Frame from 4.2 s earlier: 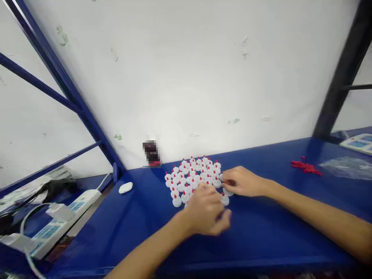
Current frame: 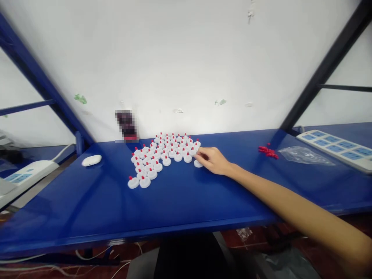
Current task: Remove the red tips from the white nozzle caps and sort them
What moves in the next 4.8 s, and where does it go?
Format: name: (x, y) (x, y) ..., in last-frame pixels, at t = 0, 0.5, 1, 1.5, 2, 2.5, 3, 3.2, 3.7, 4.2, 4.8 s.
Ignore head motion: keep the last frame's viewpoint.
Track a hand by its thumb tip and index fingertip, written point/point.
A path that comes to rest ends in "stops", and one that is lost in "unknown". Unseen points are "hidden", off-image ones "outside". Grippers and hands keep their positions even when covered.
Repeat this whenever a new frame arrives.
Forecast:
white nozzle cap: (198, 163) (198, 163) (197, 158) (184, 158) (185, 166) (185, 169) (181, 167) (179, 166) (177, 167) (184, 166) (186, 163)
small red tip: hidden hidden (198, 153) (191, 156) hidden hidden hidden hidden hidden hidden hidden
right hand: (196, 157)/(203, 161) (196, 159)/(205, 163) (199, 152)/(203, 157) (193, 158)/(190, 159) (192, 164)/(195, 168) (189, 166)/(198, 172) (188, 164)/(197, 171) (188, 164)/(194, 170) (188, 167)/(187, 170) (192, 168)/(190, 168) (188, 167)/(190, 164)

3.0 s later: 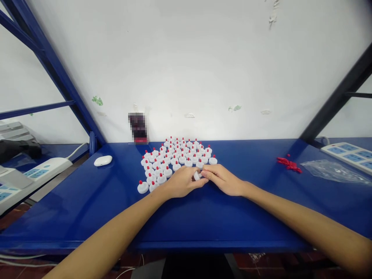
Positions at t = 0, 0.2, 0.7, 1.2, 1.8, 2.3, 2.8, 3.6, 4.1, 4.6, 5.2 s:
white nozzle cap: (197, 176) (196, 175) (195, 177) (199, 175) (199, 172) (199, 173) (195, 176) (202, 173) (202, 173) (211, 161) (228, 153)
left hand: (207, 180)/(200, 183) (209, 178)/(196, 185) (205, 167)/(191, 183) (209, 175)/(201, 187) (206, 172)/(199, 181) (205, 172)/(199, 179) (200, 173)/(191, 179) (208, 178)/(206, 172) (208, 180)/(206, 170) (207, 177)/(205, 161) (203, 178)/(204, 181)
right hand: (202, 172)/(211, 180) (202, 172)/(208, 179) (202, 176)/(200, 179) (205, 177)/(203, 176) (200, 174)/(202, 171) (200, 173)/(203, 172) (228, 149)/(224, 152) (220, 164)/(224, 166) (215, 174)/(216, 174) (217, 158)/(218, 163) (228, 149)/(229, 153)

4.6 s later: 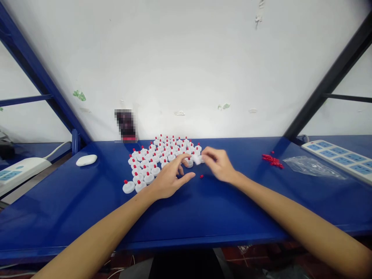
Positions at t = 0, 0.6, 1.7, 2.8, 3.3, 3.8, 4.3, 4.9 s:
white nozzle cap: (196, 159) (215, 151) hidden (217, 150) stops
white nozzle cap: (202, 158) (202, 158) (198, 161) (189, 172) (186, 171) (186, 170) (187, 169) (186, 172)
left hand: (193, 174)/(192, 159) (190, 176)/(191, 179) (190, 175)/(192, 172) (193, 179)/(186, 178) stops
right hand: (204, 156)/(205, 161) (216, 147)/(217, 151) (203, 158)/(203, 161) (193, 168)/(199, 174) (191, 167)/(196, 173) (189, 165)/(194, 170) (191, 166)/(199, 172) (190, 168)/(195, 174)

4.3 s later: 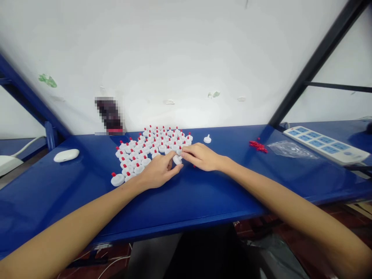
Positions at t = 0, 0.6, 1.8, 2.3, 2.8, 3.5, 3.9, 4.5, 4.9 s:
white nozzle cap: (177, 159) (176, 162) (176, 166) (179, 161) (178, 158) (178, 164) (177, 160) (172, 160) (170, 160)
left hand: (182, 166)/(176, 166) (181, 167)/(174, 166) (178, 157)/(173, 174) (182, 167)/(185, 158) (179, 162)/(184, 149) (179, 168)/(177, 167) (183, 162)/(175, 170) (178, 163)/(168, 171) (175, 162)/(168, 169)
right hand: (181, 155)/(189, 161) (180, 157)/(186, 162) (182, 165)/(185, 168) (183, 158)/(190, 165) (183, 155)/(186, 163) (183, 164)/(183, 164) (178, 163)/(182, 162) (174, 164)/(177, 162) (174, 162)/(177, 160)

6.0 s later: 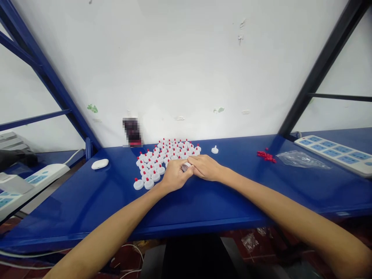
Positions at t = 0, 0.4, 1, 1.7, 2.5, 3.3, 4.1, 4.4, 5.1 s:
white nozzle cap: (187, 166) (178, 161) (194, 173) (198, 168) (205, 158) (212, 151) stops
white nozzle cap: hidden (191, 161) (191, 161) (191, 161) (191, 161) (190, 167) (190, 170) (187, 167) (188, 174)
left hand: (192, 167)/(185, 173) (182, 164)/(180, 162) (195, 178)/(196, 171) (192, 176)/(197, 162) (190, 176)/(197, 168) (189, 174)/(195, 169) (191, 173)/(192, 169) (191, 171)/(191, 164) (192, 177)/(187, 175)
right hand: (191, 165)/(192, 166) (212, 145)/(206, 147) (209, 160)/(207, 160) (195, 166)/(194, 166) (205, 155)/(205, 155) (207, 152)/(206, 151) (194, 165)/(196, 167) (193, 165)/(194, 169) (194, 172)/(197, 174)

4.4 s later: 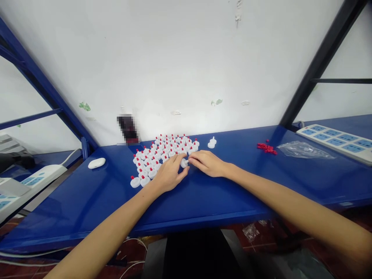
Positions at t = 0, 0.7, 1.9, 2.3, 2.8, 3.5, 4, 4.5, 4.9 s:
left hand: (188, 168)/(188, 160) (190, 174)/(185, 172) (190, 171)/(187, 170) (192, 172)/(185, 174) (192, 168)/(186, 175) (195, 171)/(190, 174) (195, 166)/(186, 174) (189, 159)/(189, 172) (186, 157)/(191, 174)
right hand: (190, 161)/(191, 165) (191, 168)/(195, 170) (191, 166)/(193, 166) (192, 166)/(192, 167) (192, 166)/(192, 168) (189, 169)/(192, 166) (188, 166)/(190, 164) (190, 162)/(189, 163) (189, 163)/(190, 162)

